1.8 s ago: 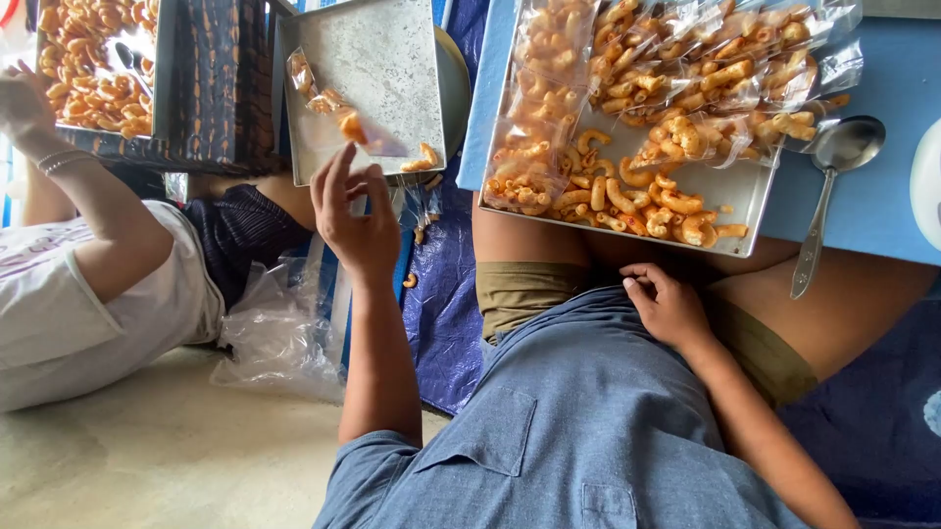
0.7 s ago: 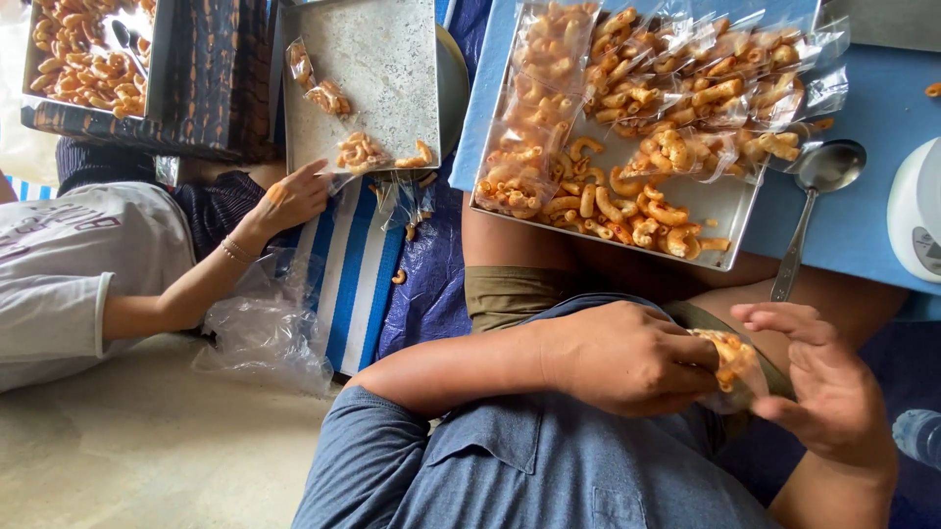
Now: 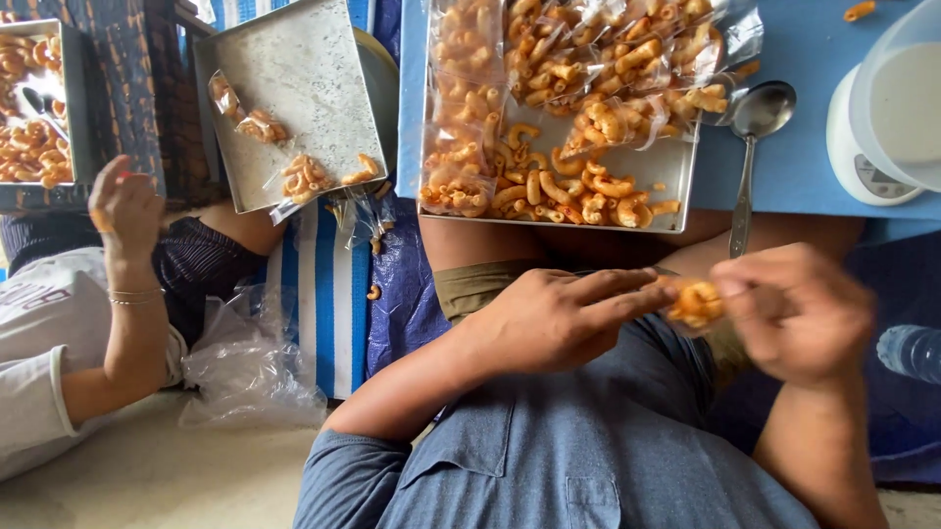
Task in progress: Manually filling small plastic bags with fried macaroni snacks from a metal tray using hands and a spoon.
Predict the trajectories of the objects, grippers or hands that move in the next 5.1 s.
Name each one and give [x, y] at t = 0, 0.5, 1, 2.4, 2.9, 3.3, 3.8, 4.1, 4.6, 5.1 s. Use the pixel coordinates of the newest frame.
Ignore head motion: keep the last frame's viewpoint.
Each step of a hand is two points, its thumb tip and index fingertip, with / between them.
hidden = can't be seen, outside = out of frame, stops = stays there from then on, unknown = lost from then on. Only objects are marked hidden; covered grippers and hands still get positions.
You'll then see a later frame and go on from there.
small clear plastic bag of fried macaroni: [695, 303] [861, 185] outside outside outside [839, 158] [613, 257] [550, 232] [549, 221] [550, 212]
metal spoon: [748, 156] [748, 156] [748, 156] [748, 156] [748, 156] [748, 156] [748, 156] [748, 156] [765, 157] [813, 177]
left hand: [608, 315]/[662, 292] [528, 305]/[553, 287] [511, 290]/[522, 291] [516, 290]/[525, 290] [518, 291]/[527, 291] [533, 305]/[553, 307] [577, 276]/[592, 242] [516, 259]/[534, 219] [508, 236]/[535, 205] [524, 246]/[540, 214]

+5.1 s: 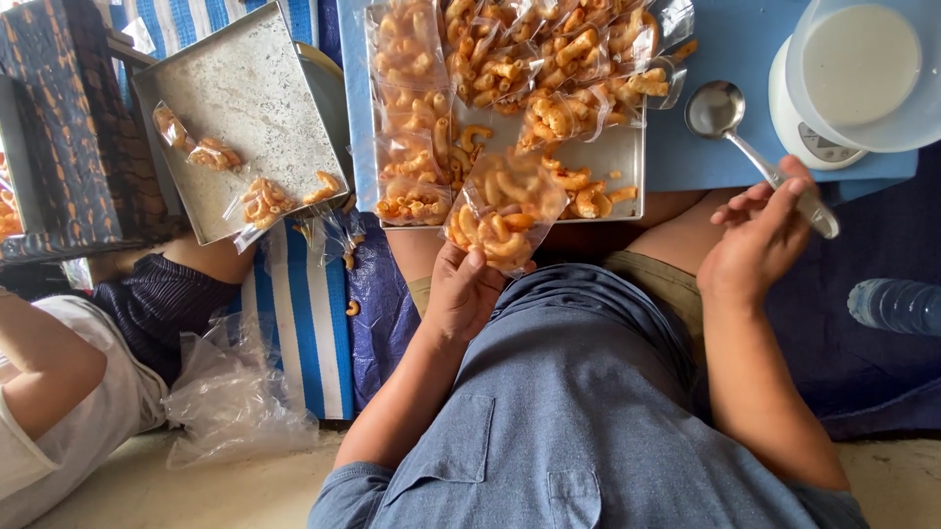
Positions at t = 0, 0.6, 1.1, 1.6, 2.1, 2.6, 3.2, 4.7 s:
small clear plastic bag of fried macaroni: [501, 216] [522, 219] [506, 222] [511, 228] [498, 215] [481, 212] [495, 219] [760, 199]
metal spoon: [753, 153] [671, 237] [601, 249] [613, 239] [691, 177] [634, 182] [753, 168] hidden
left hand: [479, 253]/[493, 218] [516, 252]/[520, 227] [514, 246]/[501, 209] [520, 245]/[509, 214] [491, 245]/[488, 216] [474, 242]/[468, 213] [486, 255]/[475, 214] [539, 302]/[548, 254]
right hand: [803, 186]/[787, 159] [731, 291]/[717, 269] [654, 284]/[622, 257] [661, 238]/[631, 238] [767, 186]/[736, 182] [669, 216]/[655, 192] [843, 190]/[801, 178] [798, 179]/[813, 191]

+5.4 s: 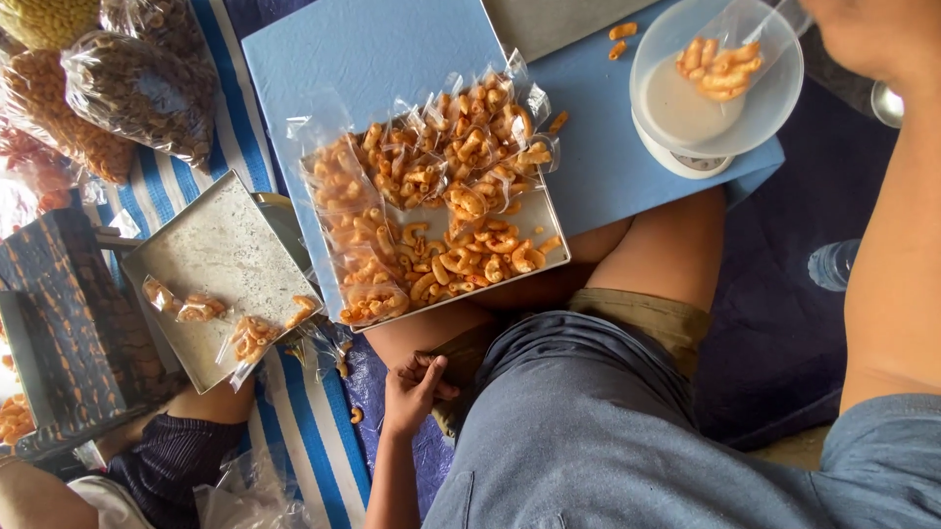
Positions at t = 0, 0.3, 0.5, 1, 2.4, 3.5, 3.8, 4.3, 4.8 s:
small clear plastic bag of fried macaroni: [722, 63] [726, 61] [726, 61] [726, 61] [726, 61] [738, 59] [638, 164] [501, 251] [479, 233]
metal spoon: [887, 91] [893, 156] [899, 206] [873, 222] [857, 138] [844, 13] [783, 110] [583, 219] [569, 218]
left hand: [444, 361]/[441, 372] [444, 363]/[440, 374] [443, 363]/[439, 375] [442, 364]/[436, 377] [433, 363]/[430, 377] [473, 366]/[466, 378] [519, 328]/[508, 312] [477, 284]/[476, 237] [463, 280]/[458, 229]

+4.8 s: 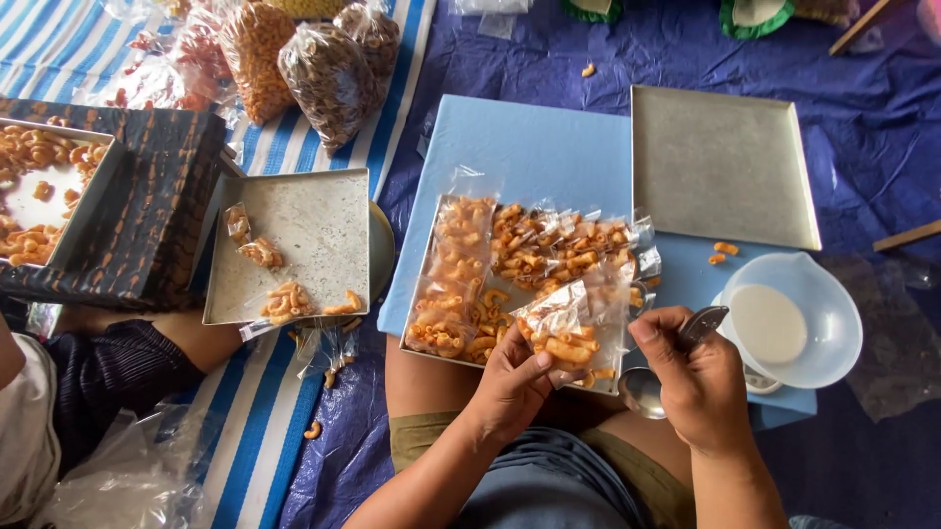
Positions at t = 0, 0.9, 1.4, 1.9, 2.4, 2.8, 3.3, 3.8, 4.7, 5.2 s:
small clear plastic bag of fried macaroni: [563, 329] [553, 314] [550, 326] [544, 331] [545, 335] [553, 344] [552, 332] [535, 330] [505, 333] [508, 340]
metal spoon: [672, 357] [747, 356] [684, 409] [587, 491] [685, 351] [676, 357] [665, 320] [692, 323] [643, 369] [628, 368]
left hand: [549, 358]/[554, 317] [545, 345]/[540, 316] [541, 354]/[537, 324] [535, 356]/[528, 340] [541, 359]/[541, 333] [543, 359]/[542, 335] [544, 342]/[542, 318] [518, 343]/[513, 319] [484, 360]/[479, 337] [489, 362]/[484, 348]
right hand: [643, 328]/[637, 335] [837, 395]/[784, 342] unknown

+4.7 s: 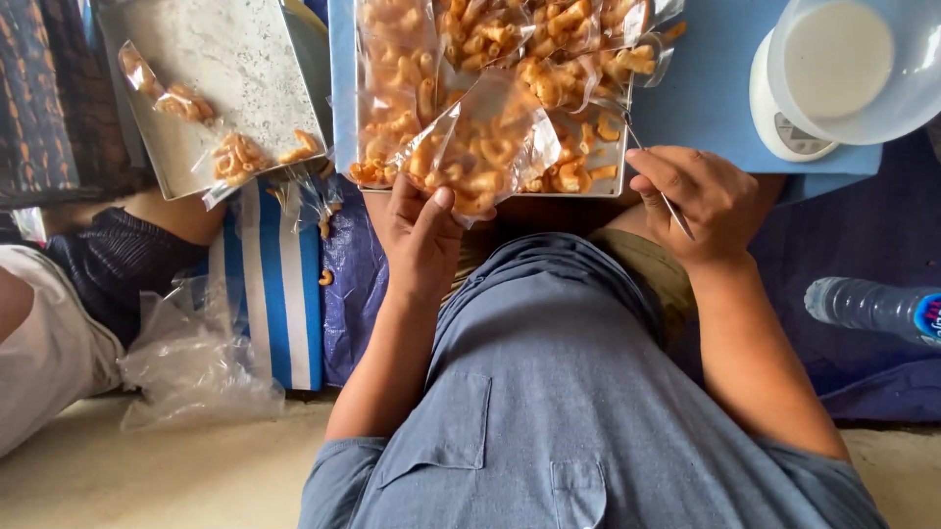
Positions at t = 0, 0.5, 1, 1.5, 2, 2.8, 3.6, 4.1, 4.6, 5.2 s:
small clear plastic bag of fried macaroni: [478, 154] [481, 163] [492, 160] [593, 174] [850, 62] [891, 59] [891, 59] [795, 80] [689, 105] [538, 99]
metal spoon: [650, 169] [631, 171] [651, 170] hidden hidden [935, 218] outside [875, 180] [783, 181] [666, 95]
left hand: [445, 195]/[437, 166] [451, 197]/[445, 180] [465, 194]/[460, 171] [565, 207]/[573, 170] [594, 296]/[620, 255] [526, 283]/[538, 260] [574, 260]/[552, 265] [535, 273]/[537, 255] [393, 206]/[383, 192] [395, 191]/[364, 172]
right hand: [633, 188]/[626, 156] [625, 190]/[616, 170] [673, 216]/[657, 184] [671, 223]/[695, 171] [938, 60]/[935, 80] outside/[940, 148] outside unknown

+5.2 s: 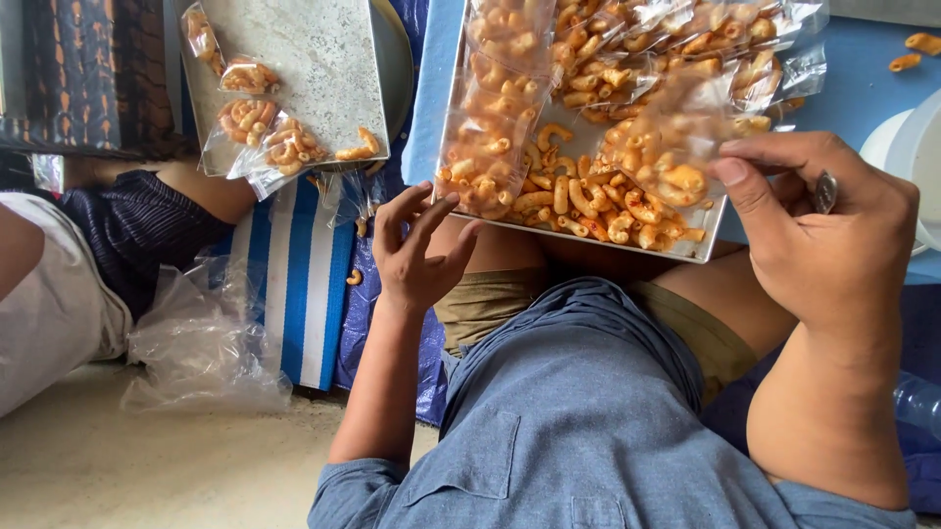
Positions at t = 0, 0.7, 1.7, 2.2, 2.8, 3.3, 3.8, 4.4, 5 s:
small clear plastic bag of fried macaroni: [665, 162] [649, 167] [538, 11] [510, 13] [512, 25] stops
metal spoon: [825, 194] [780, 203] [609, 43] outside [794, 52] [783, 210] [721, 239] [713, 235] [619, 170]
left hand: [477, 221]/[453, 199] [503, 67]/[498, 20] [478, 79]/[502, 94] [480, 44]/[486, 18] [478, 57]/outside [631, 196]/[619, 164] [620, 146]/[612, 136] [636, 171]/[638, 122] [486, 213]/[493, 212]
right hand: [722, 157]/[743, 146] [696, 179]/[703, 168] outside [534, 27]/[530, 18] outside/[871, 73] [841, 201]/[799, 196] [710, 263]/[707, 242] [697, 257]/[698, 232] [611, 190]/[614, 168]

